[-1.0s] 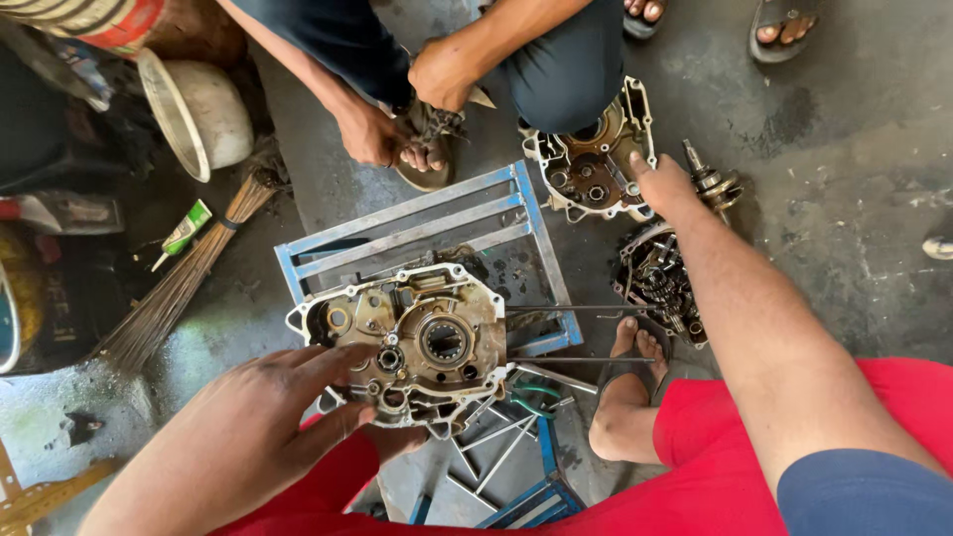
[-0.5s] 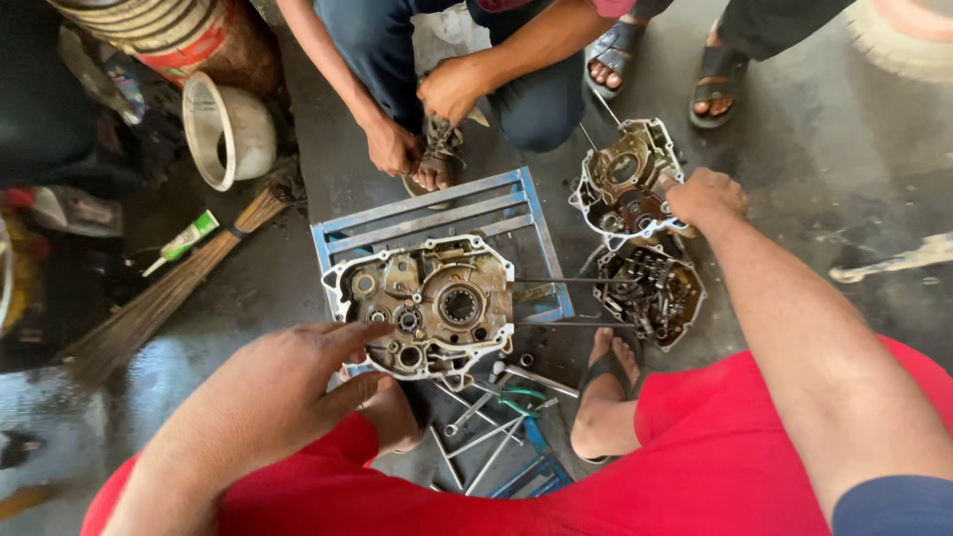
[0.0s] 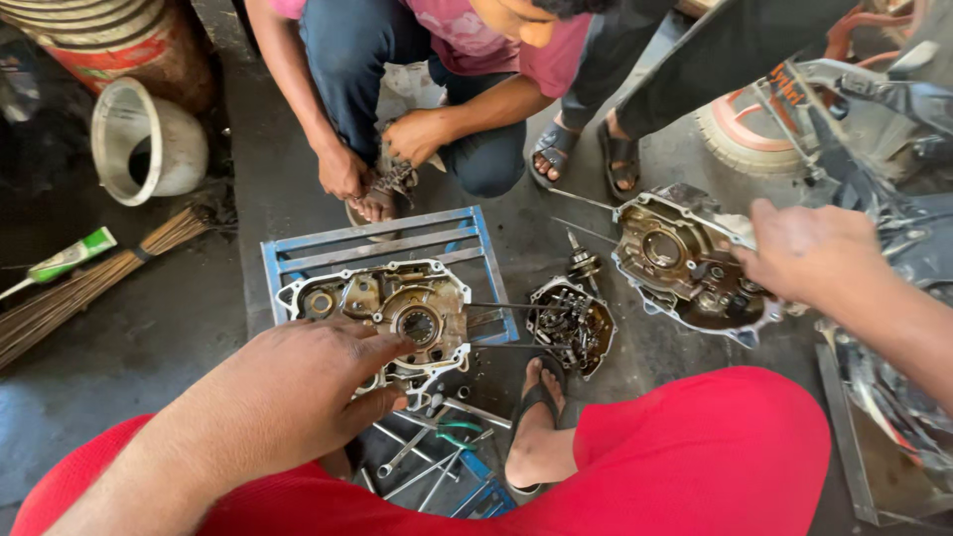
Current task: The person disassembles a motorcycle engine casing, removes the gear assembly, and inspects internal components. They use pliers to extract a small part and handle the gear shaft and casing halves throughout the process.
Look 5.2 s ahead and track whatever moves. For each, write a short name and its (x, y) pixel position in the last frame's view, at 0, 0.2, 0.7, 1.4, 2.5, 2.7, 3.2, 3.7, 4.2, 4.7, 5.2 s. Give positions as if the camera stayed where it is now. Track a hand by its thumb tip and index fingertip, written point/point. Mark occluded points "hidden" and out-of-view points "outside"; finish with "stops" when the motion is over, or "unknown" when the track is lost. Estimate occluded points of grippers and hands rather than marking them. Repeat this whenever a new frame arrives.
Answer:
engine casing half with open bore and silver studs: (689, 265) (720, 283) (546, 345) (306, 329) (254, 201) (300, 215) (364, 265) (374, 296) hidden hidden hidden
engine casing half with bearing and dark studs: (383, 323) (383, 323) (383, 323) hidden (548, 271) (603, 250) (598, 269) (522, 245) (379, 287) (372, 313) (374, 323)
left hand: (395, 404)/(407, 348) (412, 395)/(421, 348) (351, 317)/(410, 254) (41, 405)/(25, 389) (36, 332)/(18, 287) (134, 331)/(106, 270) (227, 347)/(227, 300) (261, 352)/(260, 311) (231, 347)/(175, 311) (401, 368)/(400, 356) (408, 385)/(403, 375)
right hand: (741, 256)/(775, 229) (793, 271)/(832, 246) (654, 368)/(679, 312) (517, 374)/(499, 289) (633, 343)/(639, 332) (672, 331)/(682, 326) (674, 335)/(682, 319) (616, 319)/(615, 292) (478, 312)/(479, 296) (495, 300)/(499, 290) (559, 228)/(561, 224)

